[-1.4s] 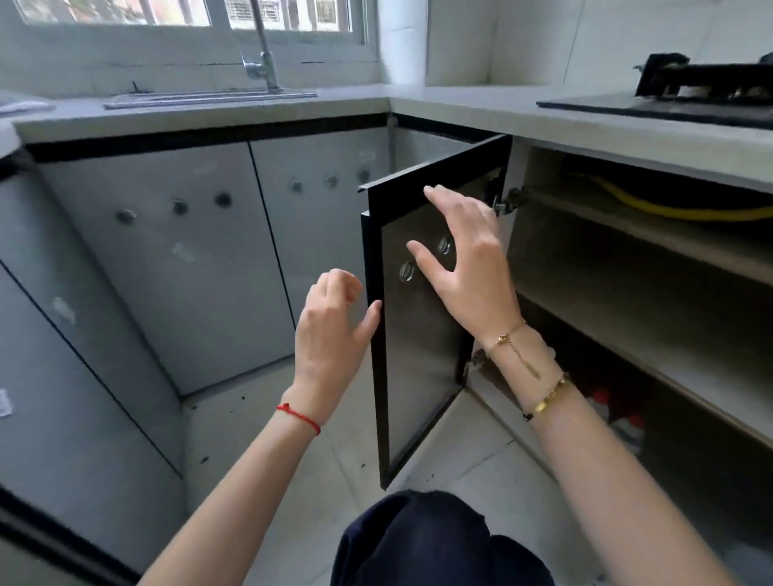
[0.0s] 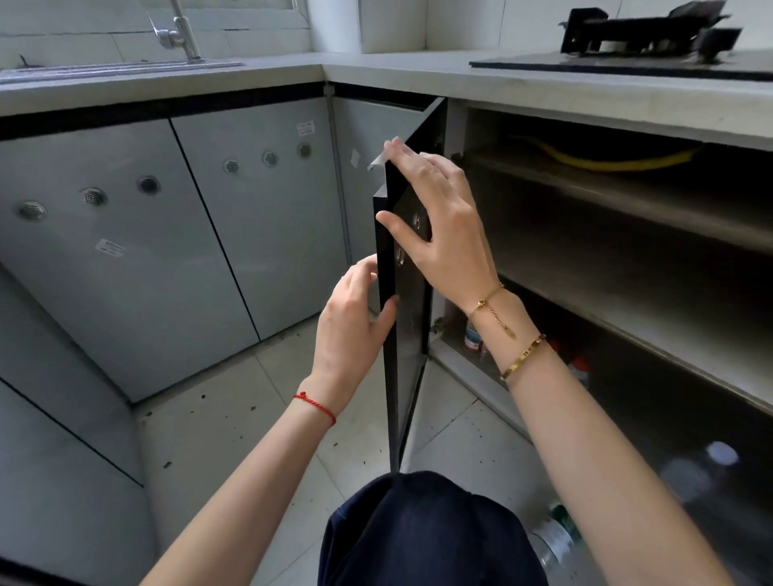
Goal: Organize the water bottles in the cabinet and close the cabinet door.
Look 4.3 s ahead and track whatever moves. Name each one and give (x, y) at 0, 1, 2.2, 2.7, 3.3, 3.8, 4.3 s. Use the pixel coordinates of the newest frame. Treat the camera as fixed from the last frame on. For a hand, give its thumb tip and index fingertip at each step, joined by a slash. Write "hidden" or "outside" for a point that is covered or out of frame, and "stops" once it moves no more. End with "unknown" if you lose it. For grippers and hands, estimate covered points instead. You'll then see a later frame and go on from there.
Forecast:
gray cabinet door with vents and a white sticker: (408, 290) (489, 269) stops
green-capped water bottle: (550, 540) (550, 540) (548, 528) (596, 485) (615, 421) stops
left hand: (393, 296)/(384, 258) (540, 448)/(553, 419) (540, 560)/(527, 522) (604, 479)/(592, 455) (615, 423)/(611, 410) (606, 431)/(613, 417) (599, 435)/(607, 415)
right hand: (384, 207)/(400, 146) (559, 459)/(566, 425) (556, 578)/(542, 516) (578, 499)/(598, 475) (598, 433)/(614, 432) (595, 433)/(618, 430) (600, 430)/(632, 418)

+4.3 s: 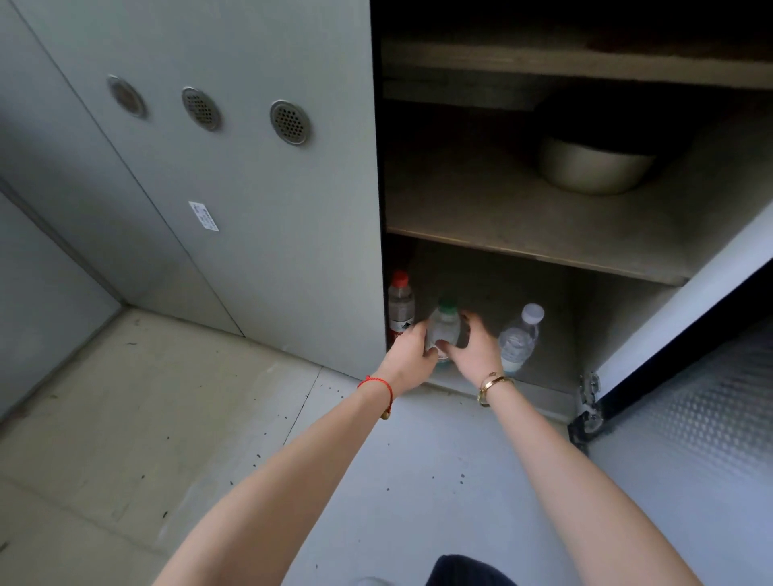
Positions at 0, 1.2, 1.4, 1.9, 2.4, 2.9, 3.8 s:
gray cabinet door with vents and a white sticker: (254, 199) (254, 199) (254, 199) (254, 199) (254, 199) (254, 199) (289, 210)
gray cabinet door with vents and black trim: (694, 447) (694, 447) (694, 447) outside outside (653, 432) (607, 276)
green-capped water bottle: (443, 332) hidden hidden (436, 349) (436, 349) (436, 349) hidden
left hand: (435, 349)/(436, 323) (538, 289)/(568, 232) outside unknown
right hand: (436, 341)/(459, 313) (588, 377)/(653, 313) outside unknown

